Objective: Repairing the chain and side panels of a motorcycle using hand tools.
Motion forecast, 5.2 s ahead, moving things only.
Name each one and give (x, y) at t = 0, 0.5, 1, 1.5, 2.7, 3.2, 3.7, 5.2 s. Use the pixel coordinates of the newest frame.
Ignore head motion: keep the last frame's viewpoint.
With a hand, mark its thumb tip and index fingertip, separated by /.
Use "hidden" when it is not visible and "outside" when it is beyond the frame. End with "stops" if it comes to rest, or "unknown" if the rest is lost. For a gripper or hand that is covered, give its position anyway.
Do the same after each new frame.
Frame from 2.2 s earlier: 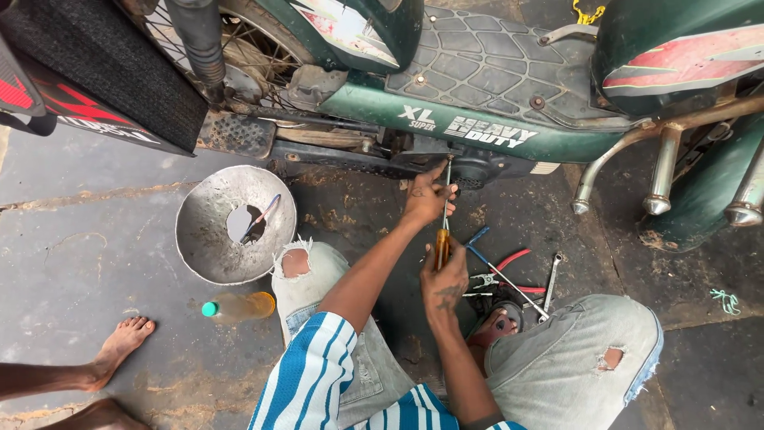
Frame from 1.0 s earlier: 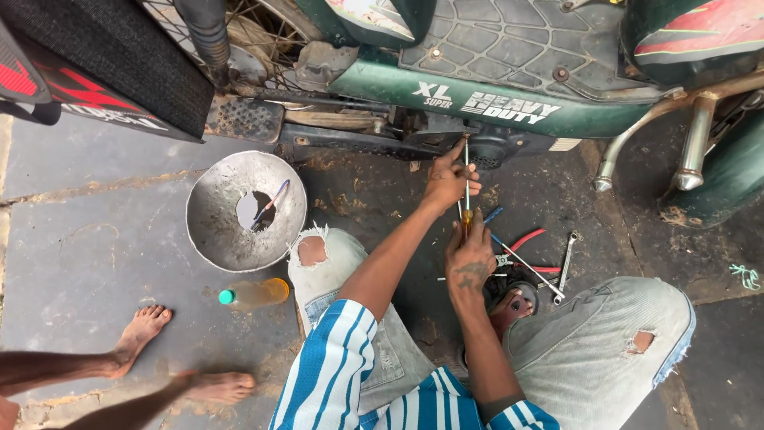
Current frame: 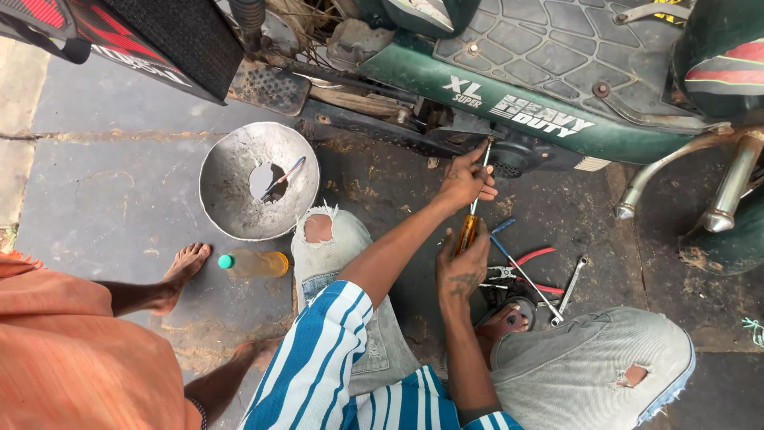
left hand: (490, 170)/(486, 139) (492, 166)/(487, 137) (492, 167)/(488, 137) (492, 166)/(488, 135) (491, 166)/(486, 137) (488, 157)/(482, 159) (498, 164)/(493, 141) (491, 166)/(485, 141)
right hand: (471, 217)/(465, 213) (477, 221)/(476, 221) (476, 227)/(465, 224) (474, 223)/(473, 225) (474, 222)/(465, 218) (493, 223)/(472, 217) (467, 224)/(485, 222) (466, 221)/(474, 217)

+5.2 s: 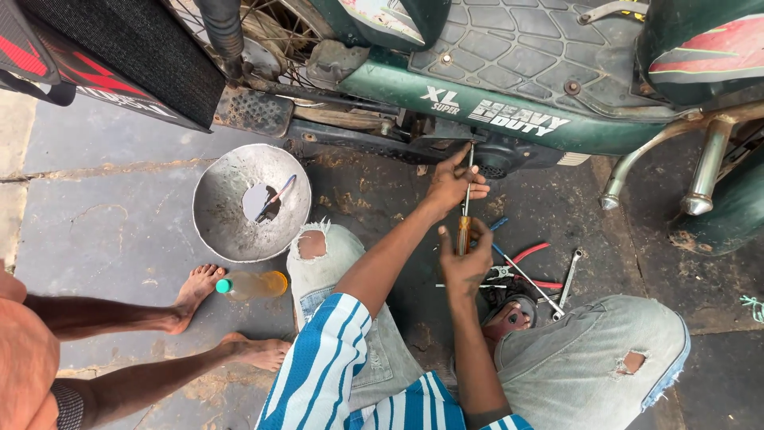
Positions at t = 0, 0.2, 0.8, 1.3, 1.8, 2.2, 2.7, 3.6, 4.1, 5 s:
left hand: (476, 167)/(469, 143) (475, 165)/(468, 139) (482, 164)/(474, 137) (480, 168)/(473, 139) (481, 167)/(475, 138) (483, 168)/(476, 140) (482, 186)/(472, 162) (463, 204)/(457, 230) (465, 213)/(457, 228) (476, 202)/(475, 229)
right hand: (456, 224)/(464, 219) (453, 226)/(464, 219) (461, 222)/(480, 216) (457, 227)/(465, 226) (449, 225)/(477, 221) (466, 227)/(463, 224) (473, 226)/(471, 224) (466, 227)/(476, 224) (481, 230)/(457, 210) (462, 223)/(461, 216)

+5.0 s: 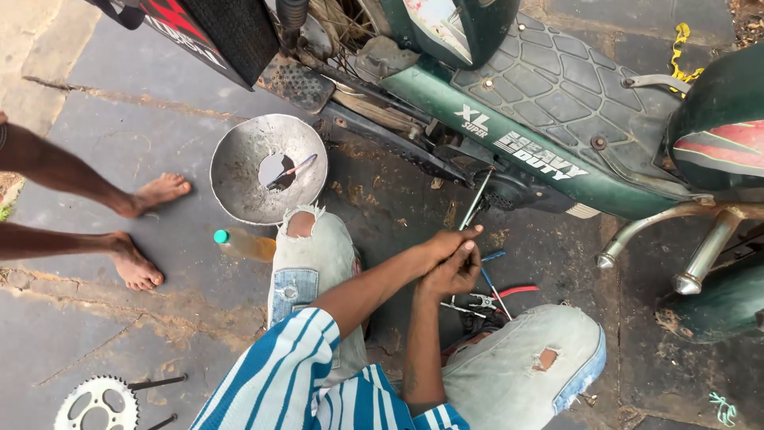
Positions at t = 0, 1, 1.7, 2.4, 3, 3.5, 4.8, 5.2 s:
amber-handled screwdriver: (464, 225) (442, 241) (444, 237) (449, 237) stops
left hand: (477, 227)/(470, 253) (456, 214)/(462, 194) (454, 208)/(461, 188) (458, 228)/(448, 221) (461, 228)/(451, 221) (462, 223)/(454, 215) (456, 224)/(461, 206) (455, 226)/(461, 206)
right hand: (459, 244)/(460, 237) (426, 257)/(439, 250) (427, 252)/(449, 249) (431, 245)/(444, 252) (439, 247)/(445, 251) (427, 245)/(447, 252) (439, 250)/(451, 246) (447, 245)/(445, 249)

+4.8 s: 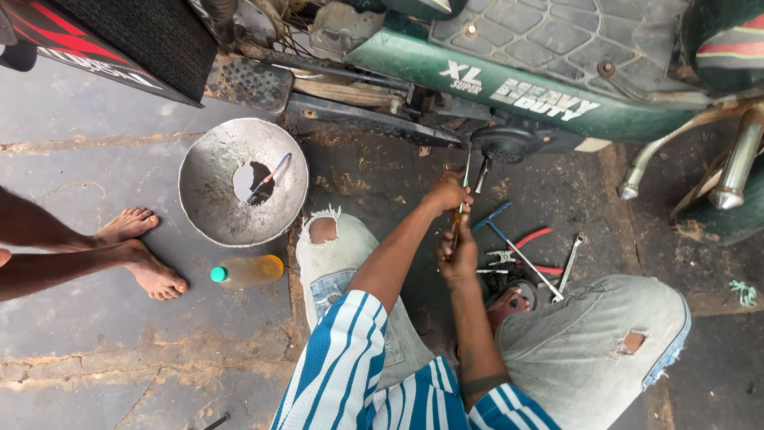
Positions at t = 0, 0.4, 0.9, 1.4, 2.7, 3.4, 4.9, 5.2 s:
right hand: (454, 221)/(465, 214) (460, 214)/(458, 218) (454, 219)/(452, 218) (466, 220)/(443, 219) (459, 223)/(450, 218) (469, 221)/(449, 222) (451, 220)/(451, 219) (450, 219)/(464, 213)

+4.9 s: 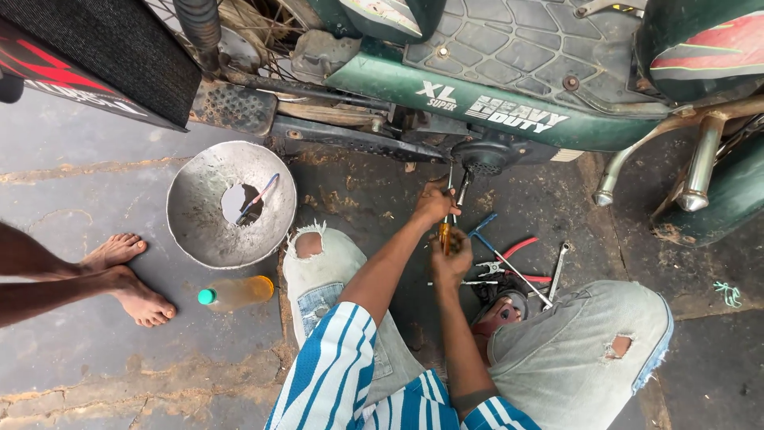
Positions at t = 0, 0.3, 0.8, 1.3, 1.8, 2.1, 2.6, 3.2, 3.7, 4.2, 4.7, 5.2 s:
left hand: (449, 196)/(449, 181) (454, 192)/(450, 170) (454, 193)/(450, 172) (451, 195)/(453, 168) (454, 193)/(456, 164) (453, 194)/(451, 164) (456, 191)/(451, 165) (454, 192)/(451, 168) (442, 211)/(445, 208) (450, 212)/(444, 204) (452, 204)/(450, 201) (455, 222)/(454, 201)
right hand: (443, 232)/(443, 232) (442, 232)/(455, 226) (451, 232)/(446, 232) (446, 231)/(454, 228) (440, 232)/(457, 228) (458, 229)/(441, 231) (445, 231)/(448, 231) (443, 234)/(457, 233) (430, 233)/(444, 229) (450, 234)/(438, 234) (443, 232)/(443, 234) (436, 230)/(448, 230)

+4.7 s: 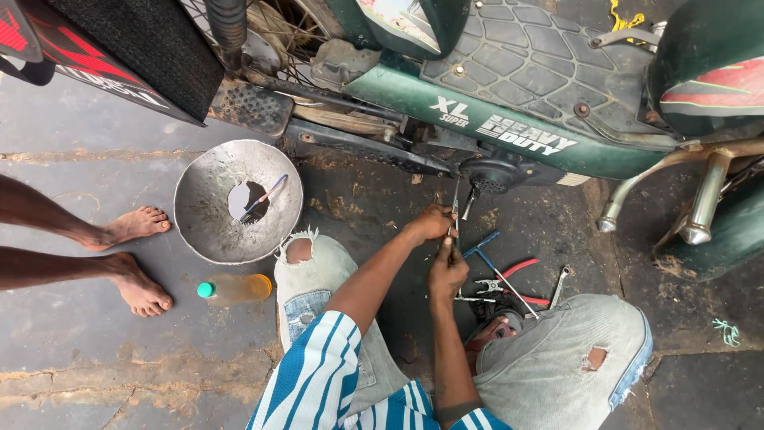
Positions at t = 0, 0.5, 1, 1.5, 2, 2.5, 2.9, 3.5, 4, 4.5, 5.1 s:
left hand: (457, 212)/(454, 209) (459, 229)/(458, 209) (451, 221)/(452, 210) (452, 214)/(448, 204) (453, 209)/(455, 204) (451, 211)/(454, 211) (457, 207)/(450, 204) (450, 211)/(446, 207) (453, 208)/(450, 205) (456, 210)/(446, 207) (458, 212)/(459, 218)
right hand: (446, 238)/(446, 241) (439, 236)/(451, 237) (449, 235)/(439, 243) (452, 239)/(437, 246) (440, 239)/(455, 232) (435, 236)/(446, 233) (459, 236)/(442, 236) (448, 236)/(448, 233) (441, 238)/(457, 233) (461, 235)/(444, 236) (449, 235)/(459, 229)

